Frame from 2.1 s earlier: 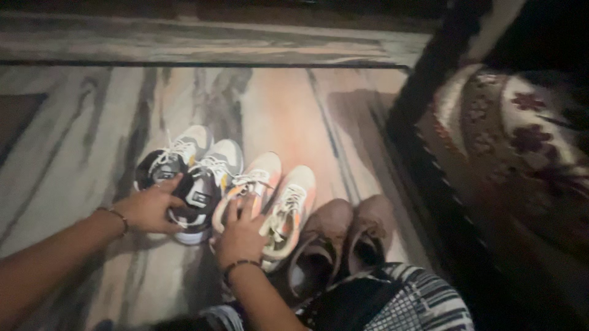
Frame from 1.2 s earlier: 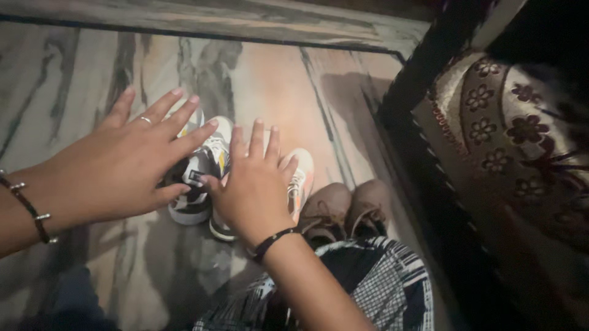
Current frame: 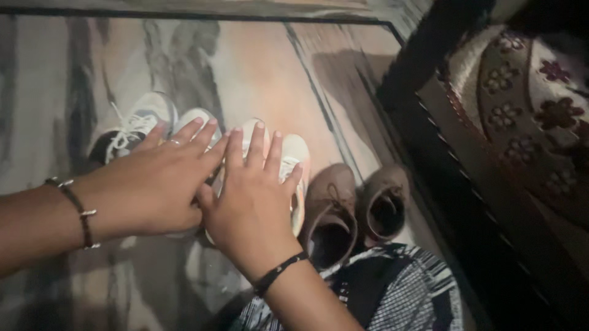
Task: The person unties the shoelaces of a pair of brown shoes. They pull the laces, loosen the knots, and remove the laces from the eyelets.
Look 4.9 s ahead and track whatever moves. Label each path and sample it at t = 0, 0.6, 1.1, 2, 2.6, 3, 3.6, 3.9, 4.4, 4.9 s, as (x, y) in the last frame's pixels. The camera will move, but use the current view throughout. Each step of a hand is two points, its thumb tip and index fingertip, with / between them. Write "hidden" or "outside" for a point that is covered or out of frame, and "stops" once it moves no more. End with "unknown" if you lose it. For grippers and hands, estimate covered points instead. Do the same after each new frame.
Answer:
brown leather shoe: (385, 204) (385, 204) (385, 204) (385, 204) (385, 204) (385, 204) (385, 204) (333, 191) (314, 200) (303, 211)
brown leather shoe: (329, 217) (329, 217) (329, 217) (330, 216) (308, 220) (269, 212) (256, 220) (256, 209) (247, 205) (229, 227)
brown shoelace: (389, 190) (389, 190) (389, 190) (389, 190) (389, 190) (389, 190) (389, 190) (389, 190) (389, 190) (321, 186)
left hand: (198, 203)/(223, 134) (210, 242)/(236, 164) (269, 275)/(280, 195) (285, 228)/(292, 183) (267, 217)/(268, 181) (235, 205)/(232, 168) (232, 200)/(236, 158) (262, 196)/(271, 166) (263, 195)/(266, 170) (284, 192)/(292, 166)
right hand: (202, 193)/(242, 134) (225, 221)/(279, 152) (265, 244)/(296, 193) (290, 209)/(315, 175) (289, 212)/(291, 185) (274, 208)/(262, 182) (272, 205)/(265, 175) (272, 207)/(281, 204) (283, 226)/(288, 229) (319, 183)/(312, 173)

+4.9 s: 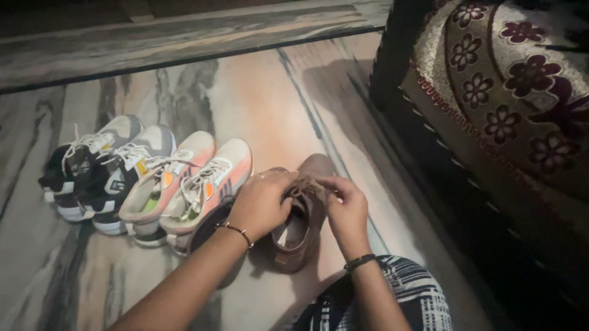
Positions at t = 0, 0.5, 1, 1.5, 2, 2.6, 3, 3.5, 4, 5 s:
brown shoelace: (306, 187) (297, 186) (299, 196) (300, 195) (296, 191) (291, 179) (293, 169) (282, 177) (303, 195) (295, 197)
left hand: (288, 200)/(295, 175) (289, 191)/(296, 179) (292, 192)/(294, 190) (294, 195)/(294, 190) (294, 180)/(291, 180) (275, 145)/(276, 145) (266, 112)/(269, 118) (287, 106)/(288, 112) (290, 195)/(293, 186) (288, 195)/(284, 189)
right hand: (328, 190)/(319, 181) (307, 196)/(305, 178) (305, 198)/(298, 181) (307, 191)/(305, 188) (302, 192)/(302, 181) (295, 193)/(300, 182) (298, 191)/(297, 184) (299, 191)/(301, 186) (327, 179)/(323, 168) (306, 196)/(302, 196)

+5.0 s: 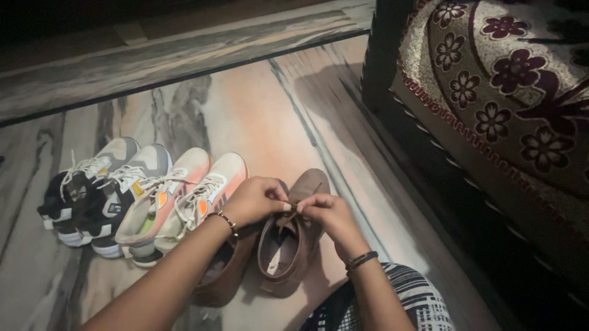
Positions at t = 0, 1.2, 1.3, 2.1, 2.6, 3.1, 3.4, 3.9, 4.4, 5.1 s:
brown shoelace: (292, 211) (291, 206) (291, 206) (289, 207) (284, 210) (283, 210) (282, 208) (275, 209) (285, 206) (282, 208)
left hand: (286, 209)/(283, 203) (271, 135)/(272, 154) (276, 151)/(277, 159) (286, 206)/(281, 202) (275, 202)/(270, 198) (277, 205)/(272, 197) (274, 202)/(269, 195) (265, 205)/(261, 198) (277, 214)/(276, 204) (274, 209)/(277, 201)
right hand: (304, 210)/(300, 210) (337, 183)/(329, 170) (335, 183)/(329, 167) (304, 203)/(291, 198) (294, 216)/(289, 211) (293, 215)/(285, 210) (287, 211)/(284, 205) (282, 214)/(278, 199) (292, 196)/(286, 195) (288, 211)/(287, 200)

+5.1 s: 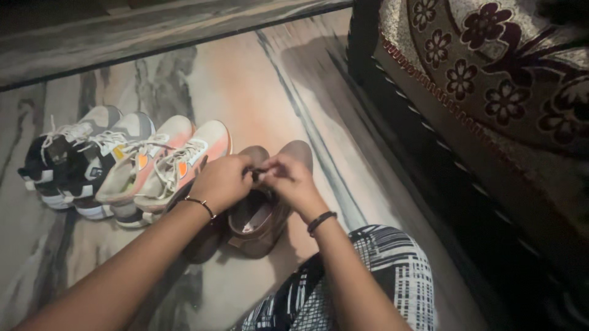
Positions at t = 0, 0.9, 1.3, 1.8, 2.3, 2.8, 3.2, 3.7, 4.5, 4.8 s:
brown shoelace: (258, 175) (274, 174) (272, 172) (282, 168) (281, 162) (276, 167) (280, 158) (275, 176) stops
left hand: (250, 176)/(254, 168) (253, 177)/(258, 173) (252, 184)/(261, 165) (267, 155)/(270, 149) (273, 162)/(277, 152) (268, 159)/(264, 162) (283, 144)/(281, 144) (263, 170)/(266, 163) (266, 174)/(272, 168) (265, 163)/(265, 159)
right hand: (263, 177)/(263, 167) (302, 166)/(292, 160) (312, 157)/(306, 149) (300, 167)/(306, 150) (292, 167)/(295, 146) (294, 162)/(290, 158) (290, 164)/(286, 159) (313, 159)/(300, 167) (283, 176)/(285, 163) (283, 187)/(289, 165)

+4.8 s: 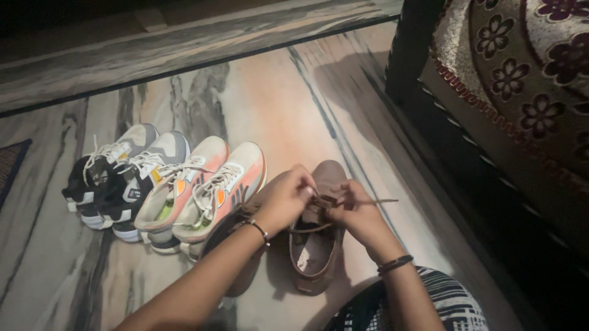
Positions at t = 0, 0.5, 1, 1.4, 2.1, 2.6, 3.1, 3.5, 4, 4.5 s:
brown shoelace: (322, 204) (315, 201) (319, 192) (328, 183) (316, 207) (314, 208) (315, 205) (314, 197) (319, 200) (322, 193)
left hand: (310, 188)/(310, 183) (314, 172)/(314, 177) (318, 170)/(312, 189) (319, 186)/(317, 190) (300, 193)/(302, 192) (302, 192)/(300, 192) (304, 182)/(299, 179) (312, 184)/(311, 184) (325, 191)/(322, 187) (316, 161)/(326, 162)
right hand: (329, 213)/(334, 190) (337, 198)/(331, 193) (331, 197)/(325, 195) (351, 183)/(342, 174) (350, 189)/(337, 187) (353, 192)/(338, 188) (350, 194)/(337, 189) (328, 195)/(328, 188) (338, 187)/(336, 175) (346, 185)/(341, 182)

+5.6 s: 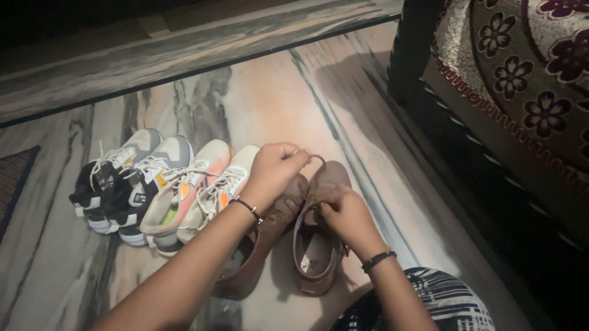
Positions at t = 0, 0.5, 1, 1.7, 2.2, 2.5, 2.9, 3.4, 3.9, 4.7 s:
brown shoelace: (315, 188) (314, 191) (314, 203) (318, 202) (316, 205) (326, 196) (319, 202) (316, 203) (325, 201) (317, 205)
left hand: (307, 152)/(304, 168) (303, 159)/(299, 148) (307, 219)/(307, 178) (306, 216)/(308, 183) (300, 212)/(306, 177) (300, 212)/(305, 177) (305, 215)/(306, 178) (307, 217)/(306, 180) (304, 211)/(307, 186) (303, 209)/(304, 199)
right hand: (323, 207)/(323, 202) (321, 202)/(327, 205) (320, 205)/(320, 206) (326, 192)/(328, 197) (324, 210)/(328, 210) (363, 176)/(356, 181) (326, 191)/(332, 195) (323, 199)/(325, 198) (364, 170)/(359, 177) (331, 199)/(329, 194)

